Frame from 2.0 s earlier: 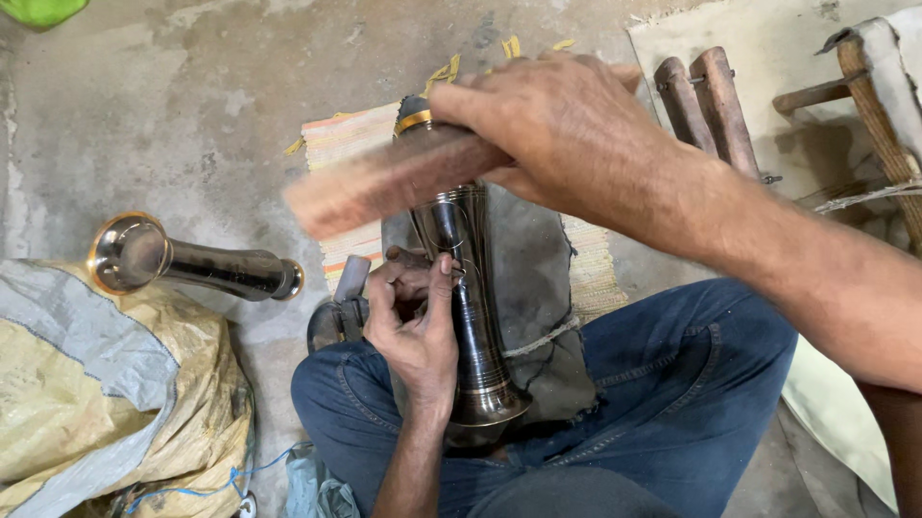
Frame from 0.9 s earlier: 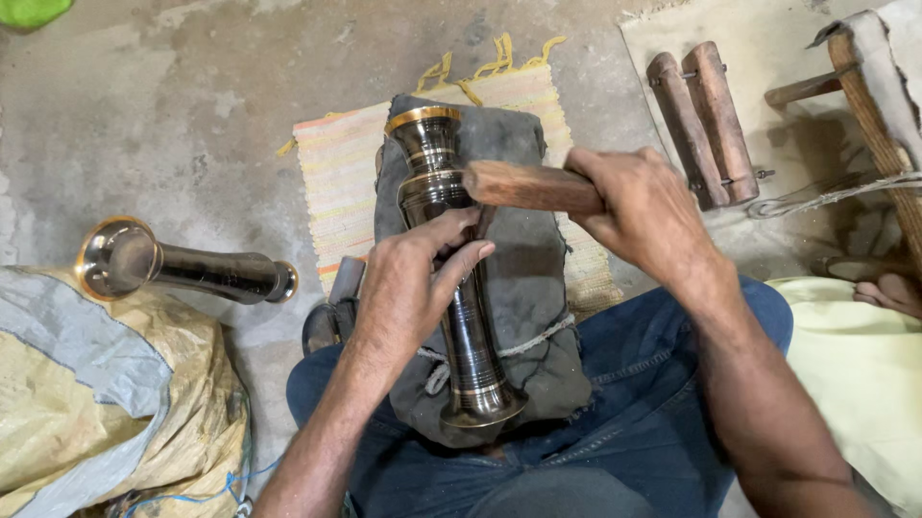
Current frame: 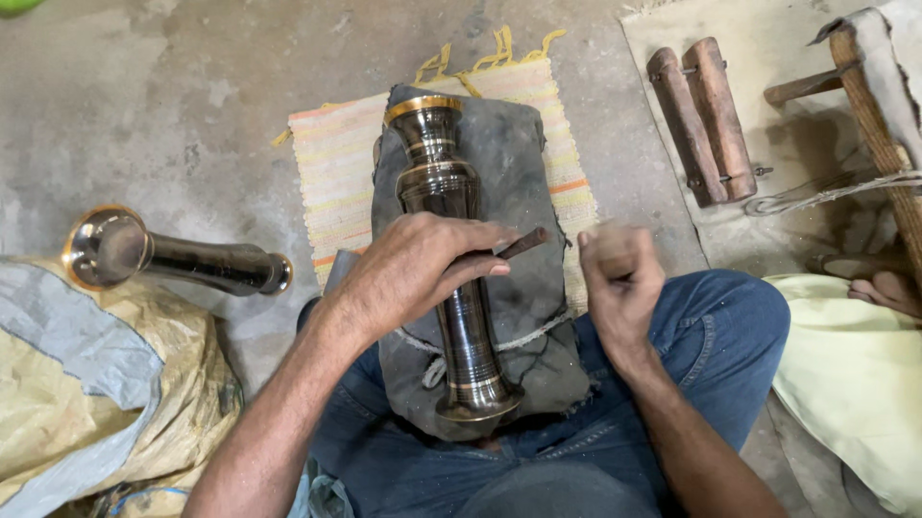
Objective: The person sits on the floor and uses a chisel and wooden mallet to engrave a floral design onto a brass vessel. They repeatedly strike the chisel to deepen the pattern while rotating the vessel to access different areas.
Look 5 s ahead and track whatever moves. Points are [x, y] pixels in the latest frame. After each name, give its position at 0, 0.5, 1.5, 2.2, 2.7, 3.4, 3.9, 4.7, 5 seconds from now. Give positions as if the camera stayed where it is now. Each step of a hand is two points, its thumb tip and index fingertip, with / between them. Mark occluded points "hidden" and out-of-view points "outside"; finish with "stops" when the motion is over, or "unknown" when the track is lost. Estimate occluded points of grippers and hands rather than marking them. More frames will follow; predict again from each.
wooden mallet stick: [615, 252] [557, 329] [597, 208] [632, 226] [563, 187] [459, 141] [452, 115] [439, 103] [415, 80]
small metal chisel: [504, 252] [456, 219] [500, 217] [509, 240] [470, 217] [421, 241] [403, 254] [391, 209] [387, 207]
left hand: [506, 274]/[513, 238] [458, 245]/[466, 227] [505, 237]/[497, 203] [510, 261]/[519, 222] [482, 233]/[468, 195] [444, 253]/[415, 241] [419, 249]/[403, 248] [410, 205]/[387, 209] [411, 208]/[387, 208]
right hand: [581, 246]/[601, 239] [537, 321]/[551, 291] [569, 222]/[592, 185] [585, 234]/[598, 238] [569, 211]/[575, 171] [486, 158]/[452, 109] [427, 154]/[447, 87] [452, 116]/[425, 78] [455, 95]/[441, 49]

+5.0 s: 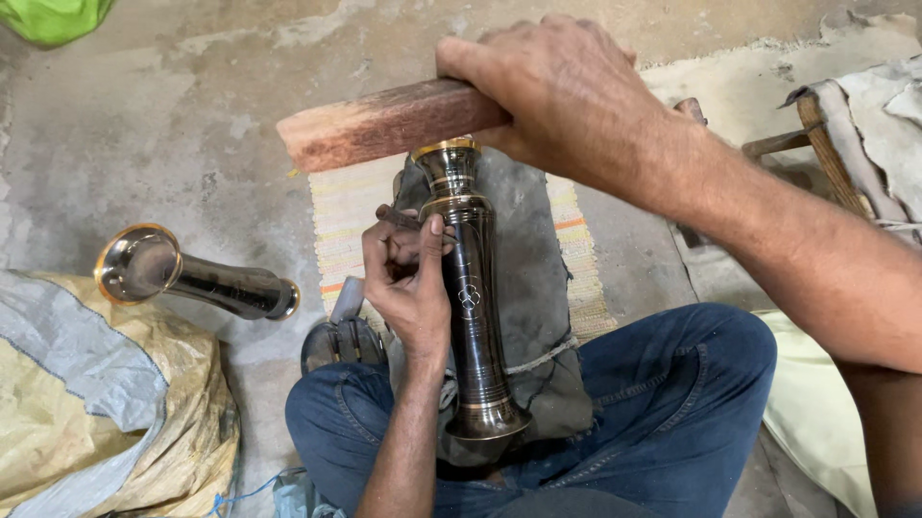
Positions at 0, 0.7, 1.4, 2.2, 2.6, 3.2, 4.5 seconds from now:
wooden mallet stick: [454, 111] [571, 165] [619, 186] [486, 94] [466, 105] [459, 99] [581, 158]
small metal chisel: [412, 224] [468, 198] [502, 205] [419, 201] [402, 220] [407, 214] [494, 185]
left hand: [434, 226]/[412, 225] [483, 217]/[473, 188] [495, 234]/[505, 198] [441, 212]/[418, 194] [421, 216]/[402, 219] [432, 216]/[408, 215] [505, 201]/[499, 161]
right hand: [488, 126]/[481, 86] [577, 176]/[587, 149] [591, 200]/[625, 197] [498, 101]/[499, 75] [447, 100]/[432, 85] [452, 97]/[437, 82] [593, 170]/[601, 150]

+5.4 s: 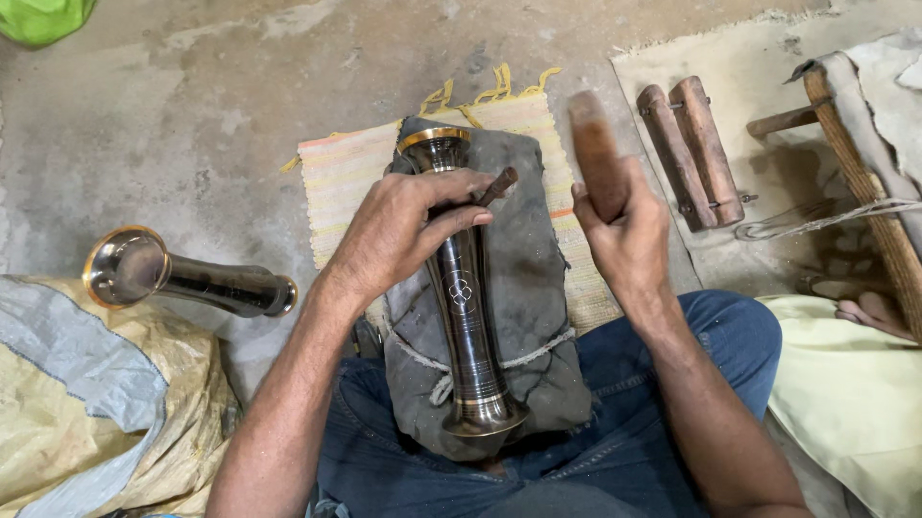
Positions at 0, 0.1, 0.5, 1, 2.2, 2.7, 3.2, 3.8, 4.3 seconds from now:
wooden mallet stick: [604, 170] [574, 196] [568, 212] [632, 178] [445, 79] [474, 98] [444, 82] [479, 94] [587, 183]
small metal chisel: [487, 196] [487, 197] [472, 179] [489, 208] [398, 195] [399, 201] [399, 205] [420, 194] [482, 196]
left hand: [487, 219]/[479, 196] [483, 226]/[485, 189] [472, 210]/[468, 165] [483, 230]/[495, 197] [417, 201]/[400, 183] [419, 207]/[398, 190] [420, 214]/[394, 193] [440, 211]/[416, 179] [479, 226]/[482, 188]
right hand: [581, 198]/[605, 183] [578, 204]/[594, 189] [575, 230]/[582, 205] [603, 179]/[628, 174] [463, 100]/[456, 72] [472, 99]/[456, 80] [448, 100]/[435, 60] [500, 107]/[501, 81] [590, 184]/[601, 173]

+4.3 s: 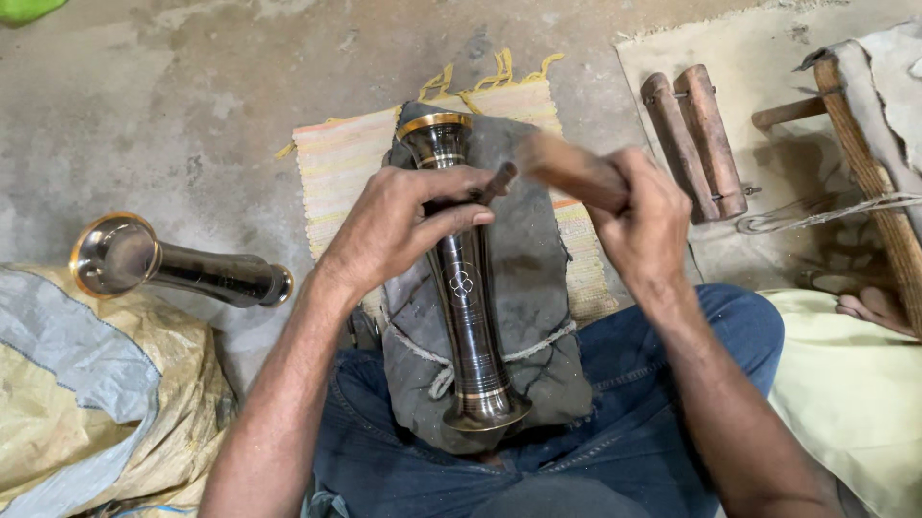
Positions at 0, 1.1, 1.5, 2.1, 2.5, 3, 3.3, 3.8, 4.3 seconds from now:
wooden mallet stick: [594, 180] [571, 209] [572, 181] [579, 206] [566, 188] [466, 95] [440, 101] [412, 115] [422, 93]
small metal chisel: [488, 191] [450, 178] [453, 182] [474, 215] [461, 209] [408, 201] [397, 229] [396, 226] [404, 212]
left hand: [485, 222]/[488, 183] [456, 204]/[457, 169] [458, 213]/[459, 172] [474, 242]/[489, 202] [463, 233]/[464, 193] [425, 212]/[417, 188] [410, 229]/[397, 221] [413, 226]/[398, 228] [425, 218]/[402, 206]
right hand: [596, 180]/[609, 169] [573, 221]/[589, 202] [580, 189]/[589, 178] [594, 198]/[600, 184] [582, 187]/[589, 164] [481, 106]/[478, 77] [418, 101]/[411, 88] [404, 108]/[388, 94] [428, 114]/[408, 70]

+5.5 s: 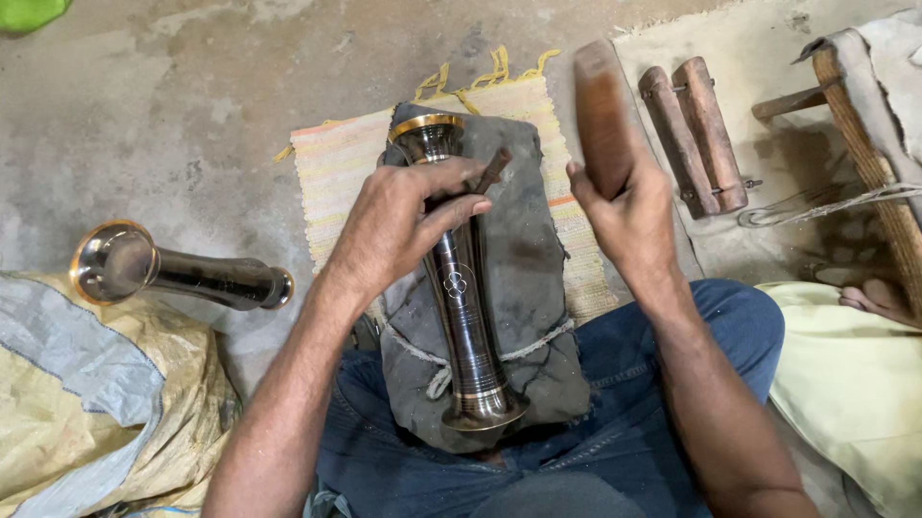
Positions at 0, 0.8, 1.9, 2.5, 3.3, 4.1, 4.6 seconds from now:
wooden mallet stick: [608, 137] [611, 223] [628, 206] [598, 161] [522, 175] [616, 224] [601, 179]
small metal chisel: [486, 180] [502, 223] [496, 214] [478, 192] [453, 175] [510, 216] [487, 195]
left hand: [483, 210]/[481, 171] [491, 240]/[507, 213] [487, 232]/[501, 204] [468, 223]/[471, 184] [465, 203]/[451, 162] [493, 236]/[508, 209] [478, 221]/[487, 180]
right hand: [572, 174]/[598, 140] [588, 220]/[604, 225] [590, 200]/[610, 200] [568, 187]/[595, 160] [497, 213]/[514, 171] [598, 219]/[616, 213] [577, 195]/[600, 183]

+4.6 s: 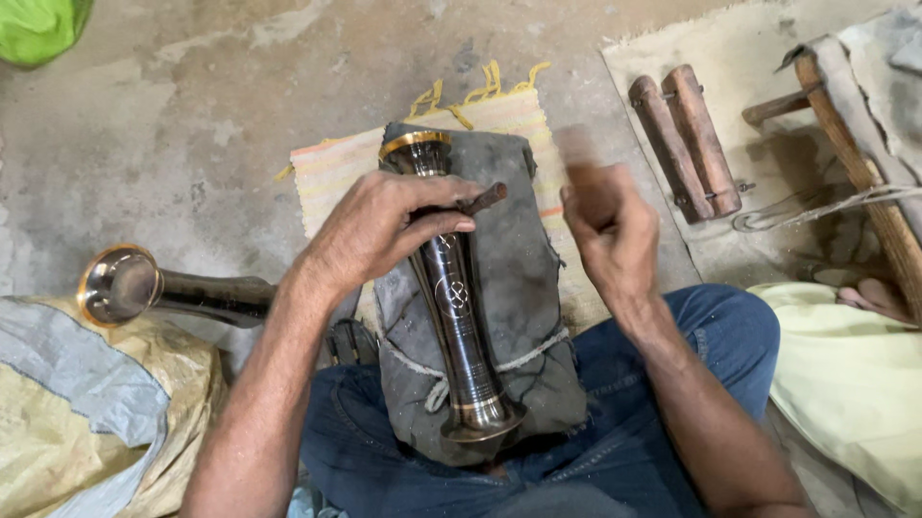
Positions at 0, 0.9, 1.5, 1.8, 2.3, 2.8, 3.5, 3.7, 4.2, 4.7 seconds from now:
wooden mallet stick: [591, 184] [489, 103] [443, 112] [415, 131] [463, 111] [479, 110] [458, 187] [496, 193] [503, 207] [502, 139]
small metal chisel: [475, 204] [403, 207] [385, 239] [381, 245] [385, 232] [403, 199] [373, 229] [386, 220] [374, 210] [395, 213]
left hand: [467, 229]/[476, 189] [415, 212]/[389, 182] [402, 234]/[382, 236] [396, 242]/[372, 239] [404, 228]/[370, 218] [421, 208]/[393, 187] [382, 234]/[380, 228] [393, 234]/[385, 217] [384, 222]/[383, 214] [424, 225]/[380, 199]
right hand: [568, 201]/[591, 189] [487, 102]/[479, 89] [427, 109]/[409, 100] [411, 126]/[383, 109] [442, 109]/[412, 96] [484, 126]/[478, 95] [433, 250]/[468, 159] [476, 240]/[480, 183] [486, 248]/[491, 188] [512, 163]/[492, 109]

